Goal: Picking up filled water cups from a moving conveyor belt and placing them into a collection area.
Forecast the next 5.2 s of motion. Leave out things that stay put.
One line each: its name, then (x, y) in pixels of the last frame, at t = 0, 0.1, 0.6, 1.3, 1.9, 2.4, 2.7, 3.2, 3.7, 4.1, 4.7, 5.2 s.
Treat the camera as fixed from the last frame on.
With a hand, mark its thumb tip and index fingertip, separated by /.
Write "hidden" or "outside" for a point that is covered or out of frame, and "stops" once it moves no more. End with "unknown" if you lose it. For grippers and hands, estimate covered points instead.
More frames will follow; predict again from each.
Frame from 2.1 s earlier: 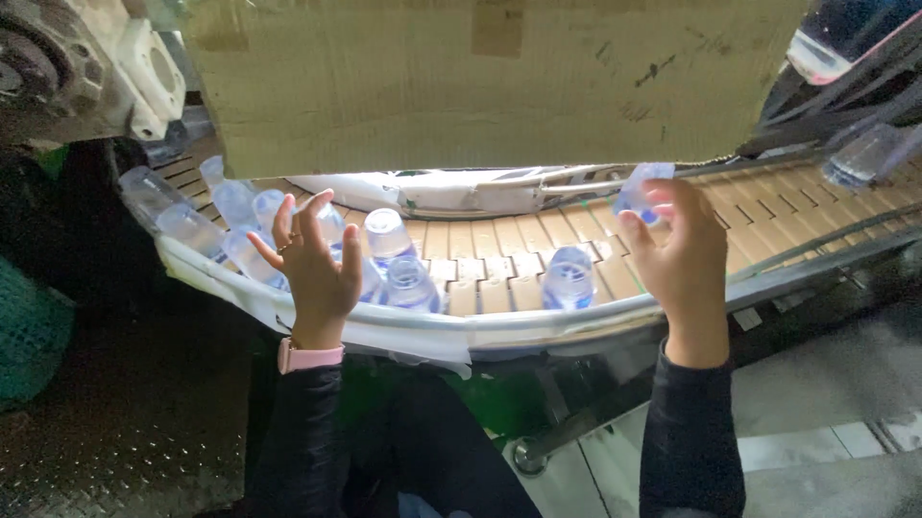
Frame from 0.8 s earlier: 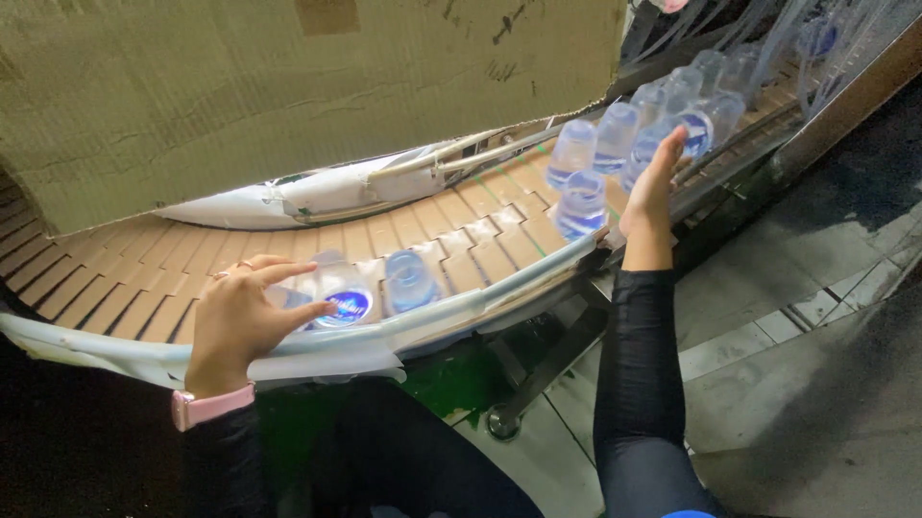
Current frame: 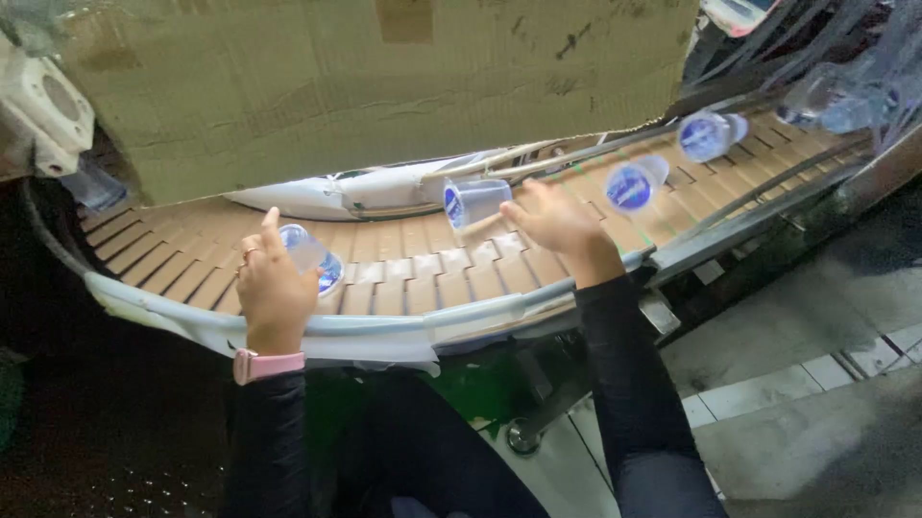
clear sealed water cup: (310, 259) (306, 256) (413, 233) (413, 233) hidden hidden hidden hidden hidden hidden hidden hidden
clear sealed water cup: (477, 203) (478, 203) (548, 168) (548, 168) hidden hidden hidden hidden hidden hidden hidden hidden
clear sealed water cup: hidden hidden hidden hidden hidden (226, 276) (363, 288) (341, 236) (456, 214) (456, 214) (456, 214) hidden
left hand: (318, 274)/(277, 214) (314, 269)/(268, 212) (299, 248)/(253, 207) (252, 255)/(208, 229) (272, 250)/(230, 233) (293, 251)/(274, 239) (377, 296)/(357, 263) (361, 276)/(322, 214) (342, 264)/(321, 231) (307, 248)/(295, 233) (341, 262)/(305, 212) (376, 259)/(341, 232)
right hand: (507, 206)/(532, 184) (475, 226)/(490, 183) (490, 222)/(502, 180) (492, 250)/(517, 228) (657, 222)/(642, 211) (724, 198)/(712, 175) (745, 175)/(733, 163) (627, 160)/(649, 152) (509, 219)/(545, 170) (437, 250)/(441, 204) (394, 291)/(386, 272) (548, 234)/(549, 235)

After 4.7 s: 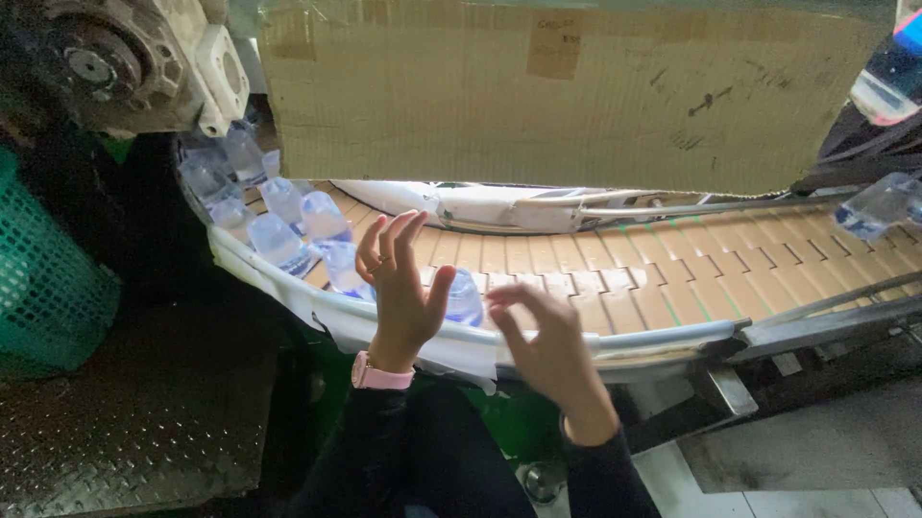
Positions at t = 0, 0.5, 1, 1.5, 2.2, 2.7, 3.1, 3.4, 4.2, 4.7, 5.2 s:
clear sealed water cup: hidden hidden (301, 219) (301, 219) (488, 234) (583, 232) (583, 232) (583, 232) hidden hidden hidden
clear sealed water cup: hidden hidden hidden hidden hidden hidden hidden hidden hidden (345, 250) (512, 298)
left hand: (454, 273)/(428, 219) (480, 276)/(450, 243) (487, 276)/(460, 251) (510, 303)/(472, 242) (488, 280)/(454, 223) (484, 279)/(469, 246) (435, 261)/(423, 233) (370, 279)/(342, 242) (470, 255)/(435, 213) (478, 265)/(439, 225) (496, 304)/(480, 288)
right hand: (489, 310)/(485, 290) (650, 289)/(644, 289) (804, 268)/(755, 294) (886, 262)/(866, 251) (726, 224)/(745, 217) (550, 272)/(577, 237) (546, 273)/(556, 232) (548, 268)/(558, 231) (641, 275)/(640, 278) (809, 286)/(827, 272) (846, 250)/(809, 238)

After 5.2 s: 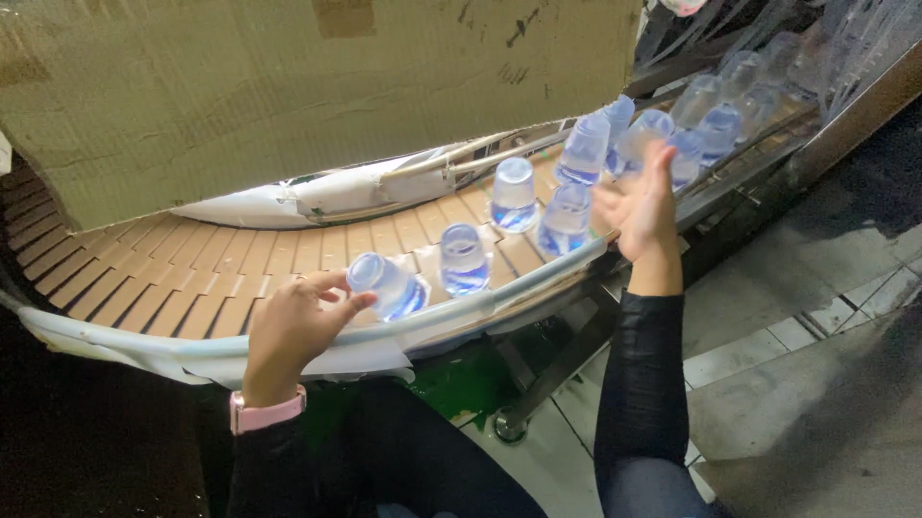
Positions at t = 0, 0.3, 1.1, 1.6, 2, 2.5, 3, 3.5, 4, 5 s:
clear sealed water cup: (385, 285) (357, 274) (449, 189) (449, 189) (449, 189) hidden hidden hidden hidden hidden
clear sealed water cup: hidden hidden hidden hidden hidden hidden (92, 299) (318, 296) (337, 294) (406, 232)
left hand: (372, 296)/(356, 283) (355, 288)/(334, 253) (349, 296)/(321, 260) (131, 311)/(73, 288) (334, 270)/(337, 215) (379, 261)/(370, 232) (303, 265)/(284, 238) (354, 300)/(326, 266) (359, 322)/(331, 281) (369, 288)/(359, 205)
right hand: (667, 146)/(644, 141) (664, 145)/(654, 136) (419, 245)/(435, 187) (414, 244)/(418, 203) (405, 283)/(398, 237) (485, 235)/(488, 255) (648, 160)/(625, 161) (664, 134)/(676, 121) (585, 153)/(600, 136) (427, 233)/(411, 218)

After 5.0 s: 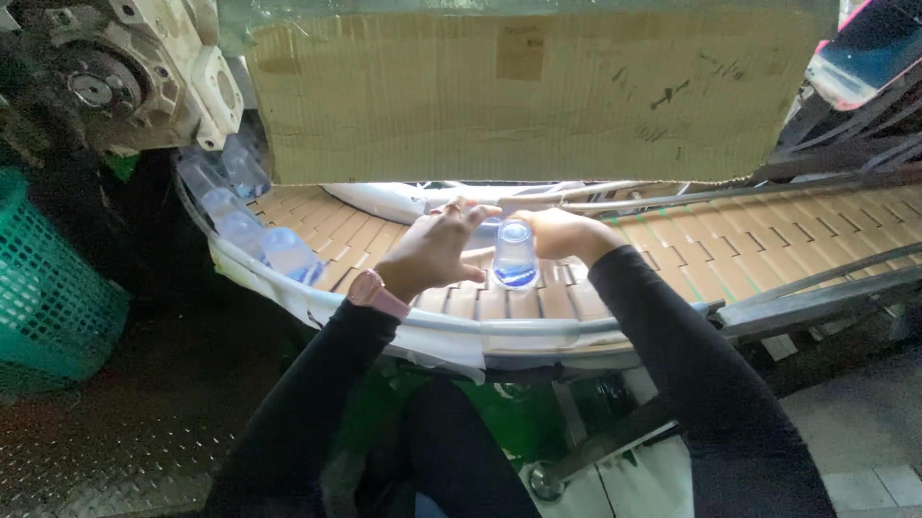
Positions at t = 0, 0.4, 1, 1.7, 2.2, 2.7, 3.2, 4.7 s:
clear sealed water cup: (514, 253) (623, 240) (842, 187) hidden hidden hidden hidden hidden
clear sealed water cup: hidden hidden hidden (332, 253) (463, 293) (433, 238) (584, 229) hidden
left hand: (480, 288)/(491, 217) (433, 297)/(425, 261) (492, 278)/(495, 227) (434, 264)/(416, 234) (463, 301)/(465, 276) (458, 288)/(435, 224) (451, 276)/(438, 241) (438, 260)/(414, 223)
right hand: (534, 258)/(522, 243) (616, 263)/(632, 221) (656, 245)/(666, 228) outside/(903, 216) (812, 216)/(785, 216) (703, 219)/(734, 212) (630, 227)/(631, 227) (731, 254)/(687, 287)

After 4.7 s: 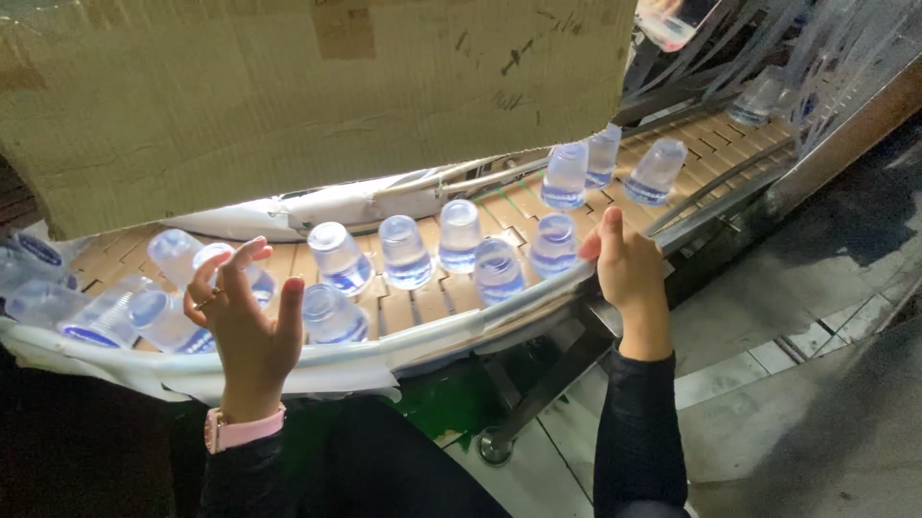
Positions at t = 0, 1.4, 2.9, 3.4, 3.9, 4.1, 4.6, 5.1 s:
clear sealed water cup: hidden hidden (321, 316) (579, 161) (682, 129) (682, 129) hidden hidden
clear sealed water cup: hidden hidden hidden hidden hidden (167, 284) (398, 279) (375, 258)
left hand: (301, 287)/(263, 246) (363, 304)/(369, 265) (325, 310)/(271, 220) (323, 312)/(278, 225) (322, 311)/(282, 220) (316, 294)/(284, 225) (398, 302)/(374, 257) (390, 293)/(379, 271)
right hand: (606, 210)/(574, 248) (593, 176)/(579, 164) (360, 337)/(326, 278) (560, 182)/(557, 165) (687, 141)/(661, 173) (727, 145)/(739, 140) (671, 153)/(664, 151) (609, 145)/(625, 150)

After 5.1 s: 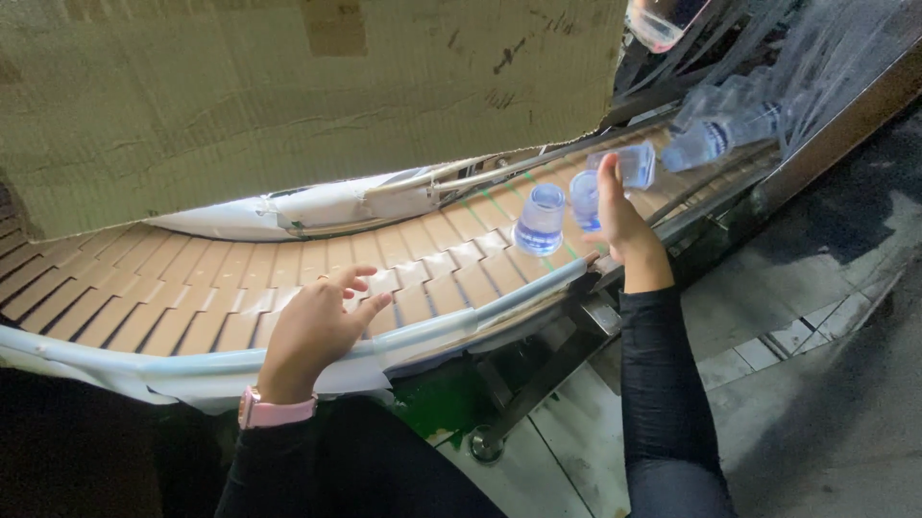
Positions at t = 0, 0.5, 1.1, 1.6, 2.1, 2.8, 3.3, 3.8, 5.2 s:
clear sealed water cup: (373, 261) (349, 240) (349, 240) (349, 240) hidden hidden hidden hidden hidden
clear sealed water cup: hidden hidden hidden hidden hidden (323, 309) (320, 295) (302, 258) hidden
left hand: (389, 296)/(377, 274) (372, 303)/(363, 275) (254, 335)/(204, 313) (259, 261)/(184, 222) (269, 276)/(194, 234) (354, 319)/(320, 275) (334, 299)/(297, 276) (313, 298)/(284, 259) (279, 284)/(216, 245)
right hand: (605, 148)/(620, 153) (435, 249)/(436, 207) (439, 237)/(441, 204) (382, 325)/(371, 261) (600, 176)/(602, 162) (674, 167)/(673, 169) (630, 164)/(613, 156) (559, 185)/(564, 199) (516, 213)/(518, 210)

